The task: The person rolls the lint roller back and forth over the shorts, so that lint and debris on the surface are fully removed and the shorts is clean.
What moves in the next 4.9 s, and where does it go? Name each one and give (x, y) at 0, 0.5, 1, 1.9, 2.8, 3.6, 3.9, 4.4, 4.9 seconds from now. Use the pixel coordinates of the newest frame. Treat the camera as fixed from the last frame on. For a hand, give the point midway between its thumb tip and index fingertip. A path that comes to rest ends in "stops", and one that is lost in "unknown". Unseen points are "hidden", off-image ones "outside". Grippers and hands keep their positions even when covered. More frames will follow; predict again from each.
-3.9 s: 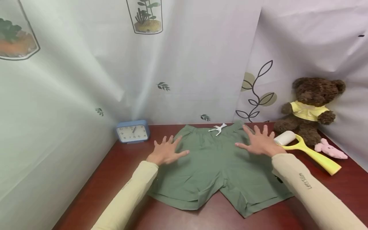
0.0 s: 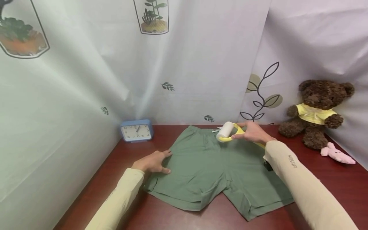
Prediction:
yellow-handled lint roller: (238, 133) (223, 133) (206, 135) (205, 134) (225, 134) (241, 135) (253, 136) (265, 136) (274, 137)
right hand: (233, 132) (218, 133) (200, 134) (200, 133) (220, 134) (237, 135) (247, 136) (261, 136) (269, 138)

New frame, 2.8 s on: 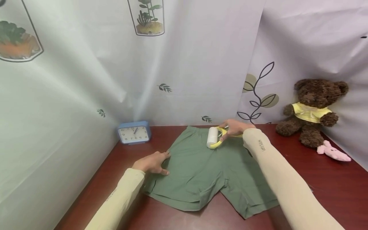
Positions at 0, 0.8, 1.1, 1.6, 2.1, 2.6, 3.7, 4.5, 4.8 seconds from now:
yellow-handled lint roller: (223, 135) (239, 135) (249, 135) (262, 136) (271, 137) (282, 139) (221, 141) (190, 154) (193, 154)
right hand: (218, 134) (234, 135) (244, 136) (258, 136) (266, 137) (277, 139) (215, 141) (182, 154) (186, 153)

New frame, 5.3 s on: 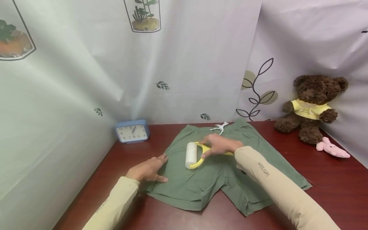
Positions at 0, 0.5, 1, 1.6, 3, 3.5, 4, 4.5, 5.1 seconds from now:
yellow-handled lint roller: (205, 152) (217, 152) (230, 151) (255, 150) (285, 150) (294, 150) (301, 151) (289, 139) (223, 152)
right hand: (198, 151) (210, 152) (224, 151) (248, 150) (278, 150) (288, 149) (296, 150) (284, 139) (217, 152)

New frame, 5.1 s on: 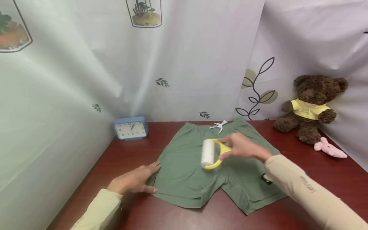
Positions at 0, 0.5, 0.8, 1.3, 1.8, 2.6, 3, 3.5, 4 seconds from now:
yellow-handled lint roller: (223, 151) (186, 163) (181, 167) (190, 168) (210, 169) (235, 167) (252, 166) (276, 165) (306, 165)
right hand: (217, 151) (176, 166) (172, 170) (183, 172) (203, 169) (228, 168) (244, 167) (269, 165) (299, 165)

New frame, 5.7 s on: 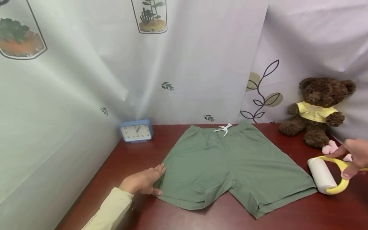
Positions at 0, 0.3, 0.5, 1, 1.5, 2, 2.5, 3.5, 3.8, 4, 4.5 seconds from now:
yellow-handled lint roller: hidden (336, 158) (315, 154) (238, 162) (196, 175) (194, 182) (224, 184) (255, 185) (273, 184) (283, 185) (314, 183)

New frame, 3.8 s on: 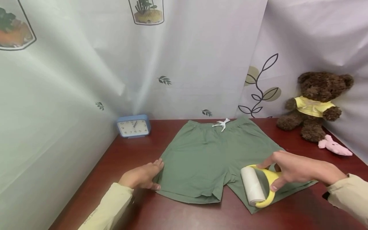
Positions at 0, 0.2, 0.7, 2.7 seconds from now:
yellow-handled lint roller: (271, 180) (280, 180) (310, 178) hidden
right hand: (263, 181) (273, 181) (305, 177) unknown

